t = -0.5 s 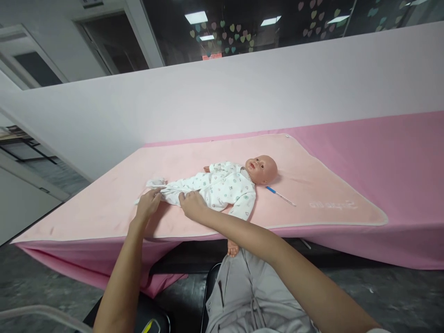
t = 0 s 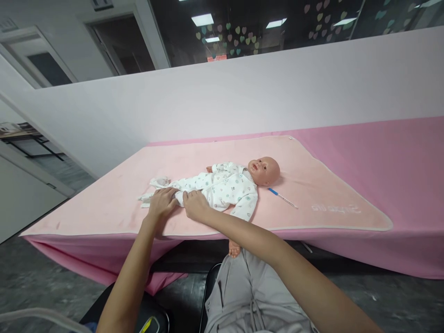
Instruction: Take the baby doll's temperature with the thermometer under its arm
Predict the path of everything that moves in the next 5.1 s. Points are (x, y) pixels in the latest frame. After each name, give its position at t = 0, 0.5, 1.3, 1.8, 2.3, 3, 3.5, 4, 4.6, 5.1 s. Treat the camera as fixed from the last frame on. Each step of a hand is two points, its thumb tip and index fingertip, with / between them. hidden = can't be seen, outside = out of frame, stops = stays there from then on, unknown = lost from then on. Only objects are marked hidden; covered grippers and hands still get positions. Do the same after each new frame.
glass thermometer with blue end: (283, 198) (283, 198) (283, 198) (283, 198) (283, 198) (283, 197) (252, 209) (252, 204) (256, 156) (268, 133)
right hand: (188, 205)/(186, 192) (182, 204)/(185, 197) (256, 173)/(250, 174) (267, 177)/(261, 179) (291, 202)/(293, 199) (295, 203)/(293, 201) (266, 210)/(265, 210) (251, 194)/(245, 204) (280, 111)/(260, 143) (254, 127)/(249, 140)

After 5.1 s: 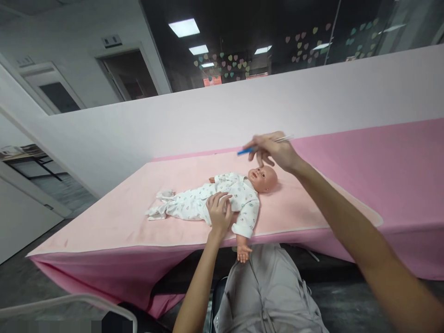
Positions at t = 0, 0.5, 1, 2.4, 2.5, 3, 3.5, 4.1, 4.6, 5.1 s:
glass thermometer with blue end: (264, 145) (253, 170) (272, 178) (287, 206) stops
left hand: (230, 200)/(233, 195) (243, 182)/(244, 180) (247, 186)/(247, 184) (238, 183)/(239, 184) (238, 183)/(239, 183) (236, 181)/(239, 182) (230, 192)/(230, 192) (231, 192)/(232, 189) (229, 191)/(230, 191) (218, 198)/(220, 196)
right hand: (252, 142)/(249, 152) (248, 167)/(248, 167) (274, 178)/(270, 178) (241, 185)/(233, 179) (241, 186)/(233, 179) (244, 184)/(235, 179) (244, 185)/(236, 184) stops

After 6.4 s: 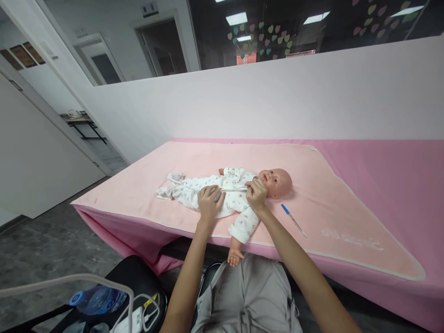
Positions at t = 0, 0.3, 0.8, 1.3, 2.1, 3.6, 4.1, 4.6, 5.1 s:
glass thermometer with blue end: (293, 220) (293, 220) (293, 220) (289, 220) (253, 182) hidden hidden hidden hidden
left hand: (223, 194)/(223, 191) (222, 192)/(223, 190) (220, 193)/(221, 191) (216, 192)/(217, 191) (241, 167)/(244, 173) (242, 179)/(237, 169) stops
right hand: (252, 187)/(245, 188) (252, 188)/(244, 189) (252, 190)/(243, 185) (298, 229)/(306, 220) (259, 181)/(257, 183) (256, 187)/(250, 186) (283, 167)/(279, 170) (293, 169)/(297, 161) (283, 173)/(279, 168)

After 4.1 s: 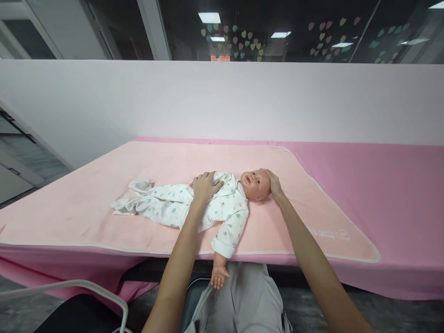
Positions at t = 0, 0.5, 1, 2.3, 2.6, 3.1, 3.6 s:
right hand: (264, 169)/(259, 172) (274, 170)/(277, 162) (264, 175)/(260, 169) (270, 171)/(270, 164) (260, 176)/(258, 170) (266, 172)/(262, 170) (276, 172)/(274, 168)

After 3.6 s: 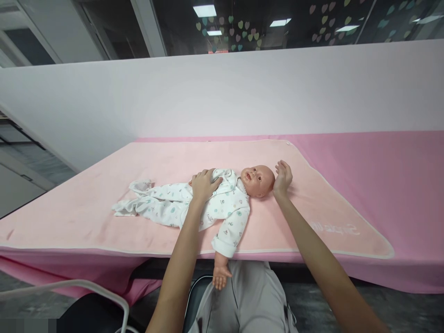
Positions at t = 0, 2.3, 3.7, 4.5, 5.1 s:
glass thermometer with blue end: hidden hidden (228, 169) (241, 174) (276, 218)
left hand: (221, 178)/(216, 170) (230, 184)/(230, 184) (210, 170)/(215, 174) (218, 173)/(228, 177) (230, 181)/(231, 179)
right hand: (278, 167)/(276, 162) (277, 167)/(270, 163) (247, 168)/(244, 172) (263, 167)/(257, 169) (288, 226)/(286, 225)

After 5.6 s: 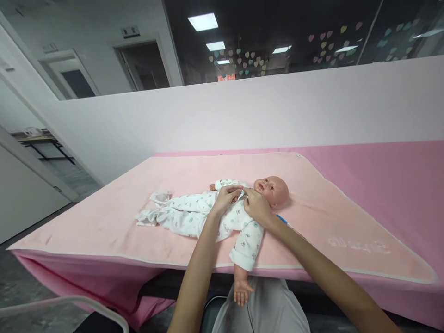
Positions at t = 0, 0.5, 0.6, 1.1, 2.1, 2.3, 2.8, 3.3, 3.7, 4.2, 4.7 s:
left hand: (244, 191)/(244, 188) (247, 192)/(247, 191) (247, 193)/(248, 193) (246, 193)/(248, 193) (246, 197)/(247, 193) (246, 196)/(247, 192) (241, 195)/(246, 195) (233, 190)/(236, 191) (230, 204)/(233, 198) (230, 203)/(231, 195) (231, 204)/(233, 198)
right hand: (248, 198)/(242, 190) (249, 197)/(243, 193) (249, 196)/(243, 193) (250, 197)/(244, 192) (249, 197)/(244, 193) (250, 197)/(245, 193) (251, 198)/(242, 196) (251, 203)/(241, 200) (233, 198)/(233, 190) (236, 203)/(235, 202) (236, 198)/(233, 200)

